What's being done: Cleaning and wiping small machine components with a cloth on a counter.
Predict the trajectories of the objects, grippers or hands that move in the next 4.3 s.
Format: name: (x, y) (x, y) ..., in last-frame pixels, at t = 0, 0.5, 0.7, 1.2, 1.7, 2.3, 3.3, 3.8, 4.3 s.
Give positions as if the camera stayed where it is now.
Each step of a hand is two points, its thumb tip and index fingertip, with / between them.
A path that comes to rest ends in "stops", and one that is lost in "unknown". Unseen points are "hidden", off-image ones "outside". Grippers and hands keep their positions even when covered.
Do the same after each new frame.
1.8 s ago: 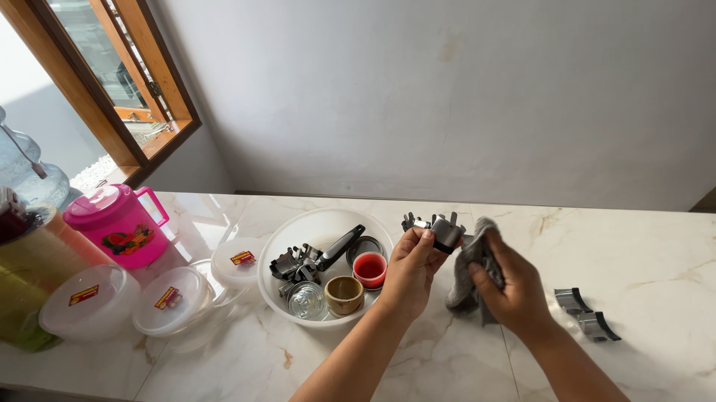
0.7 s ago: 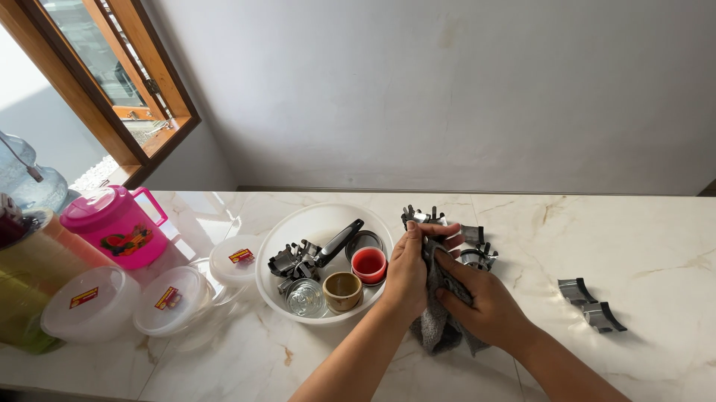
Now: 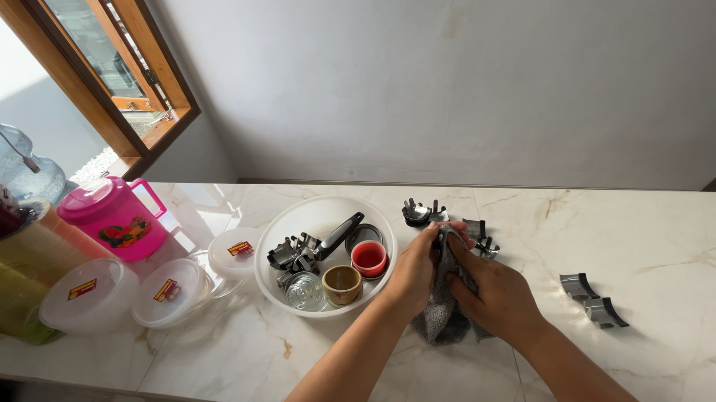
grey cloth: (447, 296) (449, 313) (443, 314) (443, 311) (438, 309) (439, 313) (489, 263) (500, 259) (543, 244)
curved metal and black clip: (441, 234) (438, 245) (435, 247) (434, 248) (436, 247) hidden (346, 206) (288, 258) hidden
left hand: (432, 225)/(464, 228) (429, 222)/(459, 248) (422, 218)/(455, 255) (418, 217)/(454, 236) (412, 214)/(454, 232) (423, 219)/(457, 243) (330, 176)/(348, 185) (309, 219)/(286, 242) (290, 254)/(276, 250)
right hand: (455, 284)/(449, 240) (454, 303)/(432, 267) (453, 304)/(431, 267) (460, 287)/(451, 244) (450, 295)/(439, 253) (447, 283)/(436, 247) (503, 249)/(503, 213) (511, 244)/(512, 209) (569, 227)/(584, 192)

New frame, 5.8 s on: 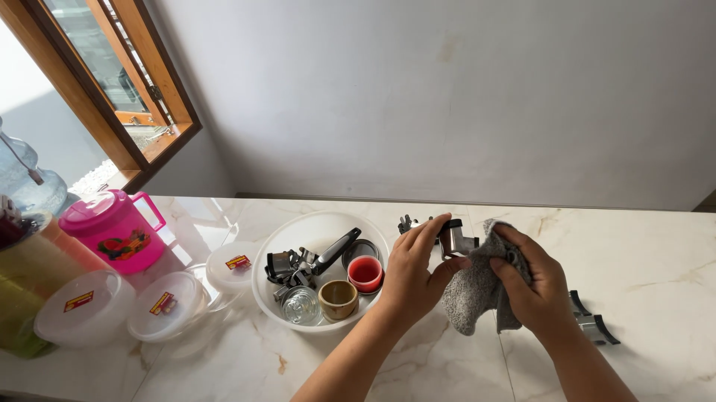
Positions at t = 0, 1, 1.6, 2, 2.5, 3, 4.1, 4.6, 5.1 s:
grey cloth: (481, 281) (455, 324) (463, 291) (453, 303) (447, 306) (463, 290) (451, 291) (455, 280) (454, 286)
curved metal and black clip: (452, 238) (454, 254) (437, 246) (442, 247) (437, 243) (434, 245) (426, 224) (441, 236) (441, 237)
left hand: (469, 262)/(448, 215) (467, 272)/(459, 227) (448, 261)/(439, 221) (437, 273)/(447, 220) (433, 271)/(438, 220) (450, 268)/(445, 219) (415, 225)/(417, 205) (440, 247)/(438, 219) (439, 251)/(434, 222)
right hand: (500, 263)/(496, 228) (464, 293)/(459, 284) (478, 288)/(472, 246) (463, 297)/(450, 256) (457, 295)/(442, 257) (473, 280)/(463, 234) (461, 276)/(458, 232) (465, 272)/(466, 229) (463, 284)/(461, 238)

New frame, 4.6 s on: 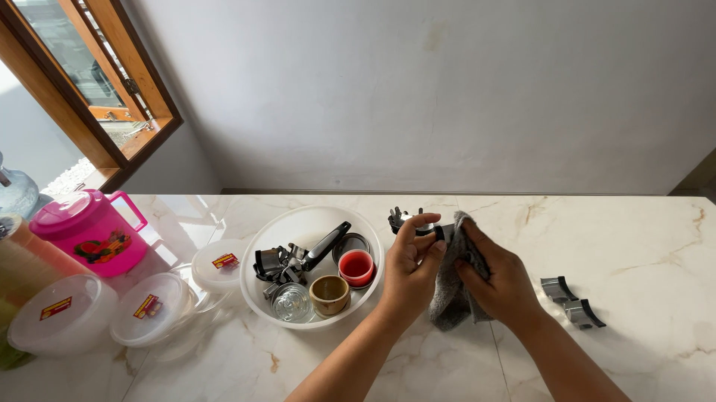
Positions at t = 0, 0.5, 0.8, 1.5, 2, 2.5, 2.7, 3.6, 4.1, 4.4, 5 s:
grey cloth: (454, 277) (453, 282) (465, 280) (455, 292) (425, 312) (425, 317) (439, 312) (579, 246) outside (682, 242) (525, 291)
curved metal and black clip: (441, 233) (441, 234) (445, 236) (396, 223) (428, 257) (427, 254) (406, 232) hidden hidden hidden hidden
curved metal and black clip: (557, 289) (557, 289) (557, 289) (557, 289) (557, 289) (557, 289) (557, 289) (557, 289) (557, 289) (557, 290) (498, 264)
left hand: (440, 244)/(438, 216) (439, 249)/(434, 219) (439, 244)/(432, 216) (386, 218)/(388, 205) (413, 226)/(439, 250) (413, 222)/(432, 242) (398, 214)/(412, 223) (289, 254)/(287, 257) (525, 297)/(523, 279) (548, 304)/(540, 276) (498, 289)/(485, 248)
right hand: (464, 268)/(464, 225) (462, 280)/(459, 235) (471, 263)/(464, 231) (462, 264)/(454, 256) (436, 314)/(421, 273) (437, 311)/(422, 270) (454, 295)/(439, 264) (630, 237)/(629, 216) outside outside (527, 264)/(521, 237)

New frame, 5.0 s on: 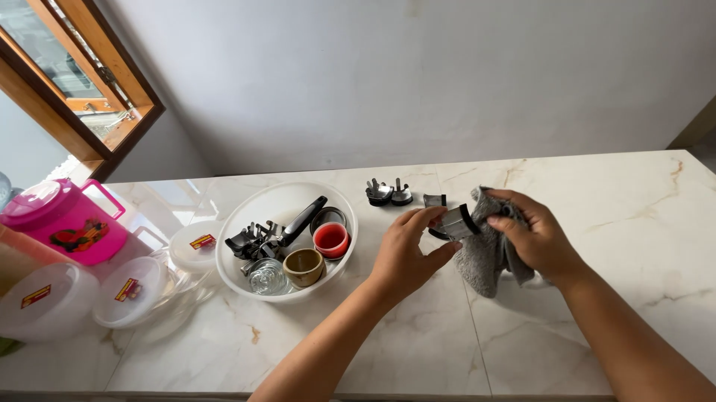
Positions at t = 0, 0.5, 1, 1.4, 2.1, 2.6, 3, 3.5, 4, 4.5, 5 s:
grey cloth: (488, 248) (452, 265) (445, 270) (440, 287) (448, 261) (452, 261) (442, 266) (440, 269) (435, 279) stops
curved metal and black clip: (458, 222) (430, 221) (430, 219) (429, 224) (422, 222) (422, 221) (422, 222) (423, 226) (428, 236) (424, 229) (425, 226)
left hand: (459, 246)/(446, 207) (427, 226)/(436, 202) (427, 231)/(439, 209) (425, 235)/(441, 213) (410, 222)/(425, 204) (411, 221)/(425, 201) (414, 226)/(427, 200) (413, 228)/(428, 207) (421, 236)/(437, 225) (417, 231)/(435, 213) (420, 233)/(434, 210)
right hand: (489, 222)/(484, 196) (457, 250)/(445, 219) (449, 271)/(427, 232) (452, 276)/(430, 241) (463, 245)/(455, 212) (466, 249)/(456, 215) (455, 258)/(441, 220) (453, 270)/(438, 232) (447, 285)/(425, 238) (448, 283)/(428, 248) (450, 273)/(429, 240)

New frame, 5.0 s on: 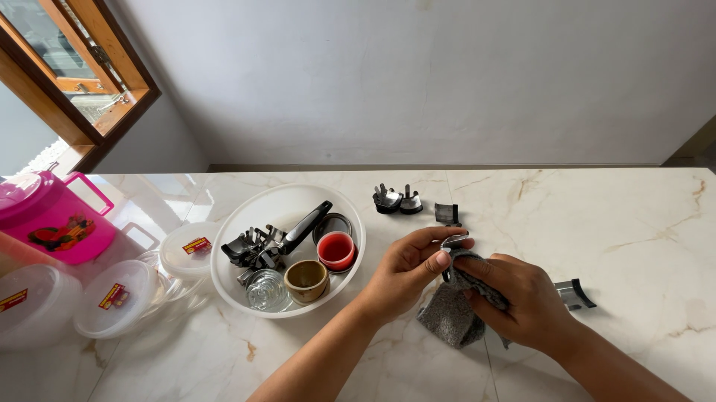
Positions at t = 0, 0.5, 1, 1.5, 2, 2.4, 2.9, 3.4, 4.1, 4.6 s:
grey cloth: (458, 304) (459, 298) (456, 297) (462, 304) (462, 301) (464, 293) (454, 304) (462, 298) (462, 297) (469, 294)
left hand: (449, 257)/(463, 230) (447, 255)/(456, 227) (452, 259)/(463, 232) (453, 261)/(465, 233) (461, 265)/(460, 238) (450, 254)/(457, 235) (442, 248)/(458, 234) (440, 247)/(457, 232) (439, 248)/(455, 244) (437, 245)/(452, 237)
right hand: (475, 299)/(454, 262) (477, 289)/(459, 252) (474, 292)/(459, 246) (473, 299)/(452, 260) (473, 284)/(457, 249) (480, 276)/(474, 238) (470, 303)/(449, 262) (481, 291)/(461, 258) (479, 290)/(461, 254) (486, 283)/(473, 247)

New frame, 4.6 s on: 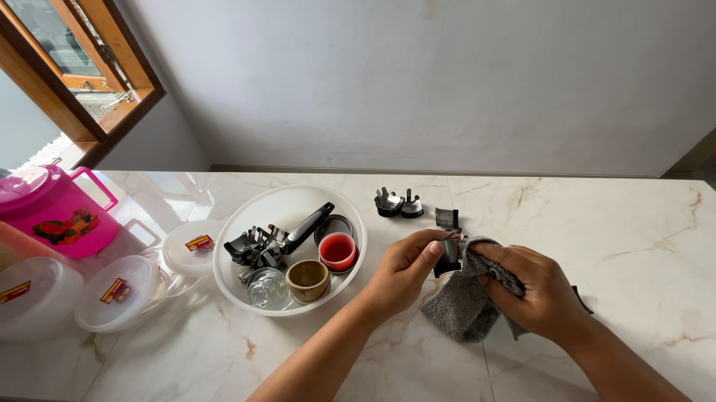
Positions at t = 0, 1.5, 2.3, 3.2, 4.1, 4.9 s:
grey cloth: (470, 296) (475, 281) (522, 255) (480, 274) (524, 266) (530, 262)
curved metal and black clip: (447, 255) hidden (474, 266) hidden (468, 265) (464, 253)
left hand: (439, 247)/(453, 239) (464, 271)/(482, 260) (466, 273)/(478, 270) (456, 258)/(484, 252) (446, 253)/(477, 271) (442, 246)/(465, 266)
right hand: (486, 286)/(474, 250) (473, 301)/(481, 278) (533, 241)/(534, 225) (480, 298)/(477, 285) (532, 267)/(540, 220) (535, 242)/(528, 214)

